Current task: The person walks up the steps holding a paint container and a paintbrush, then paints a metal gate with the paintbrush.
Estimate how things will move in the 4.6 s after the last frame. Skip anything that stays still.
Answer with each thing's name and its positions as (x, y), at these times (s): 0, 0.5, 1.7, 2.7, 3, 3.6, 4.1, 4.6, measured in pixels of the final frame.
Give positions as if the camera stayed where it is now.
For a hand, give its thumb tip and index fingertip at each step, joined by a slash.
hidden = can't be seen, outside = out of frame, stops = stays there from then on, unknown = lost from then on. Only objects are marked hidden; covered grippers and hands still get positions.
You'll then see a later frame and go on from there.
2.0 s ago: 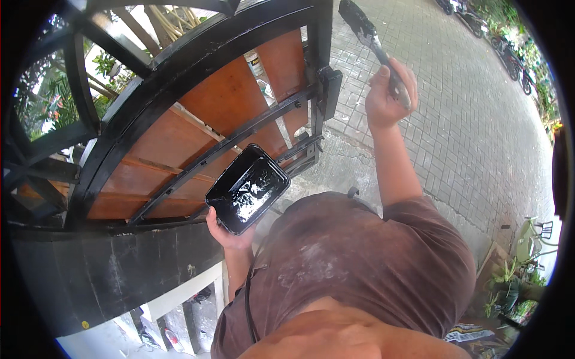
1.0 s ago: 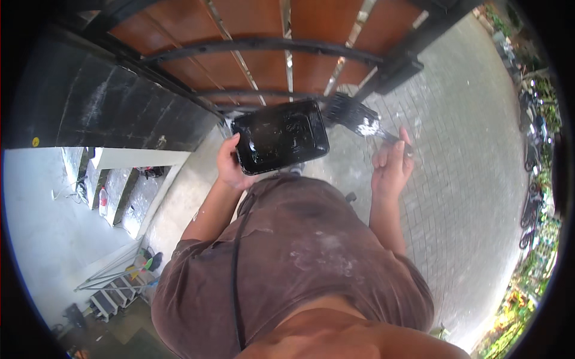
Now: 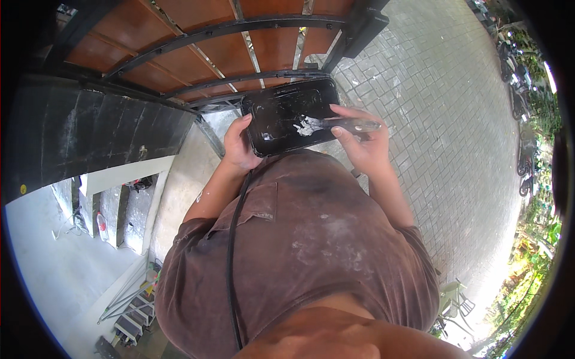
black plastic paint tray: (291, 116) (282, 114) (167, 85) (119, 126) (107, 130) (114, 124) (121, 132) (118, 147)
paintbrush: (325, 124) (333, 117) (199, 72) (131, 116) (114, 127) (109, 113) (115, 101) (130, 90)
left hand: (245, 115)/(270, 106) (239, 116)/(263, 105) (140, 108)/(154, 88) (103, 147)/(112, 127) (92, 147)/(100, 129) (97, 138)/(107, 121) (104, 144)/(114, 130) (101, 157)/(112, 144)
right hand: (332, 131)/(332, 108) (344, 125)/(347, 111) (209, 80)/(204, 71) (137, 122)/(136, 113) (118, 133)/(116, 126) (112, 119)/(110, 111) (117, 105)/(115, 98) (133, 98)/(130, 92)

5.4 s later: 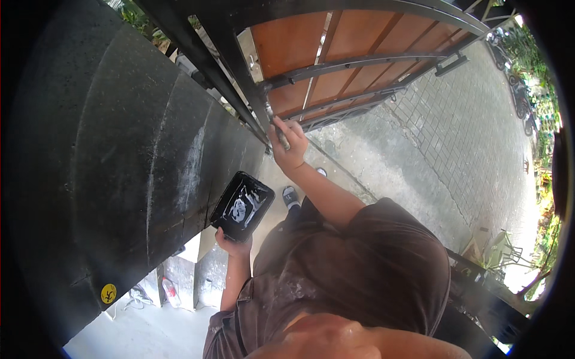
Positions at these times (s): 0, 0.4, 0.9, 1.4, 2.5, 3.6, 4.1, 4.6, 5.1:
paintbrush: (273, 118) (254, 131) (299, 97) (308, 101) (331, 98) (356, 84) (343, 87) (313, 102) (328, 88)
left hand: (218, 228)/(227, 204) (219, 228)/(229, 205) (221, 222)/(232, 199) (215, 219)/(229, 194) (210, 227)/(223, 198) stops
right hand: (272, 129)/(276, 120) (261, 139)/(263, 128) (303, 110)/(306, 99) (313, 112)/(316, 100) (333, 108)/(337, 99) (356, 91)/(358, 85) (341, 94)/(346, 88) (315, 107)/(318, 99) (332, 97)/(334, 91)

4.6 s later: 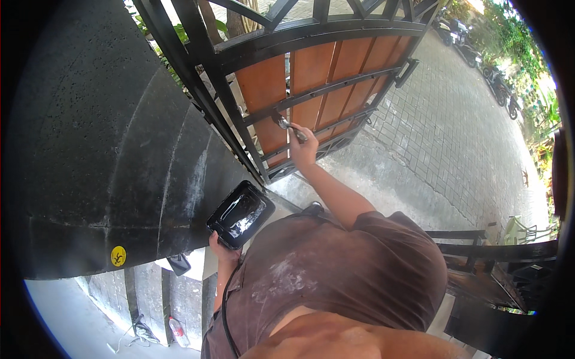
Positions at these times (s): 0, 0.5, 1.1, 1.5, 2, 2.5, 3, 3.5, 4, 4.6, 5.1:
black plastic paint tray: (241, 215) (240, 217) (240, 220) (250, 214) (250, 217) (247, 211) (284, 203) (318, 213) (342, 218) (346, 218) (351, 216)
paintbrush: (288, 127) (300, 116) (331, 105) (320, 114) (300, 118) (310, 146) (307, 188) (339, 200) (363, 212) (370, 212) (376, 211)
left hand: (212, 230)/(224, 211) (213, 233)/(224, 215) (214, 238)/(224, 221) (227, 232)/(237, 218) (225, 233)/(238, 218) (220, 222)/(233, 209) (255, 213)/(267, 200) (287, 223)/(300, 212) (315, 222)/(315, 202) (291, 218)/(305, 196) outside
right hand: (290, 131)/(292, 124) (305, 123)/(306, 118) (331, 115)/(335, 110) (319, 118)/(320, 113) (301, 123)/(302, 118) (329, 145)/(324, 141) (315, 175)/(311, 176) (341, 188)/(334, 173) (372, 209)/(350, 196) (384, 202)/(357, 200) (392, 199)/(362, 202)

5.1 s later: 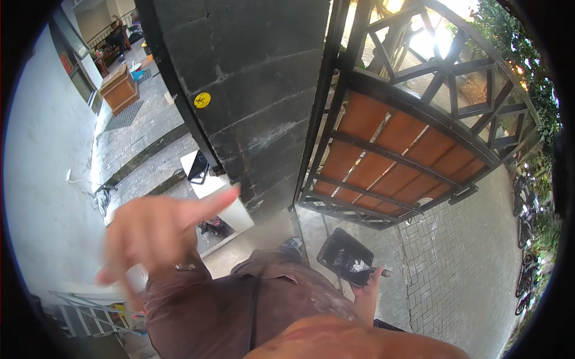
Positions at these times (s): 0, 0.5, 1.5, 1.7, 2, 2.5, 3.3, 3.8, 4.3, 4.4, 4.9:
black plastic paint tray: (346, 257) hidden hidden (349, 258) (346, 258) (337, 251) (324, 238) (320, 239) (318, 239) (317, 237) (314, 232)
paintbrush: (366, 268) hidden hidden (368, 271) (365, 271) (359, 264) (351, 246) (348, 247) (345, 247) (344, 246) (341, 239)

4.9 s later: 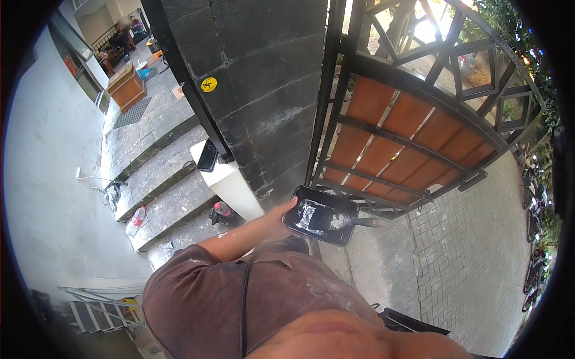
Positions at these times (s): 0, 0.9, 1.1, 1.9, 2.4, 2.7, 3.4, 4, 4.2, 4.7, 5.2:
black plastic paint tray: (321, 215) (322, 210) (326, 213) (345, 212) (361, 192) (360, 201) (370, 176) (383, 187) (393, 191) (395, 185) (393, 169)
paintbrush: (349, 222) (351, 214) (353, 219) (371, 221) (391, 215) (387, 215) (408, 187) (413, 202) (421, 205) (425, 194) (424, 178)
left hand: (294, 196)/(311, 202) (298, 192)/(315, 197) (302, 194)/(317, 199) (328, 193)/(335, 198) (348, 181)/(349, 172) (348, 190)/(349, 178) (353, 162)/(358, 158) (368, 176)/(372, 172) (380, 183)/(380, 177) (385, 183)/(383, 176) (382, 162)/(382, 161)
right hand: (338, 285)/(342, 282) (338, 282)/(344, 282) (336, 279)/(345, 274) (385, 232)/(387, 224) (406, 233)/(410, 221) (406, 234)/(410, 221) (419, 206)/(428, 200) (414, 215)/(423, 214) (423, 218)/(430, 217) (427, 204)/(432, 202) (428, 190)/(433, 189)

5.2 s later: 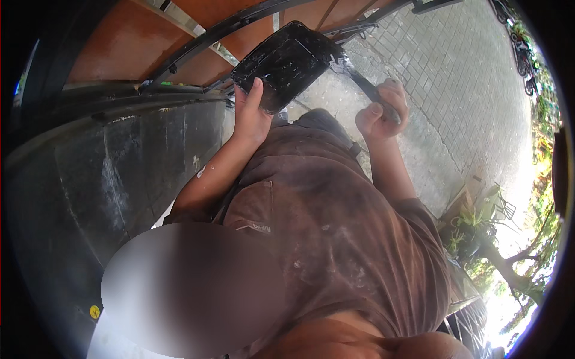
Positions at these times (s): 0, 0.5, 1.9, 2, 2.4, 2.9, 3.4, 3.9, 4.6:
black plastic paint tray: (283, 66) (279, 64) (284, 69) (284, 70) (279, 78) (275, 75) (245, 99) (230, 134) (237, 125)
paintbrush: (354, 75) (342, 64) (340, 69) (341, 75) (352, 87) (338, 55) (306, 35) (304, 34) (334, 36)
left hand: (255, 79)/(257, 65) (250, 74)/(253, 60) (247, 77)/(260, 69) (248, 78)/(258, 70) (248, 94)/(258, 84) (254, 98)/(249, 84) (229, 124)/(226, 111) (212, 156)/(219, 144) (217, 145)/(225, 133)
right hand: (374, 102)/(385, 92) (357, 81)/(366, 76) (382, 73)/(368, 55) (374, 79)/(365, 58) (369, 106)/(367, 84) (369, 73)/(363, 58) (330, 58)/(332, 43) (325, 56)/(328, 45) (345, 62)/(350, 53)

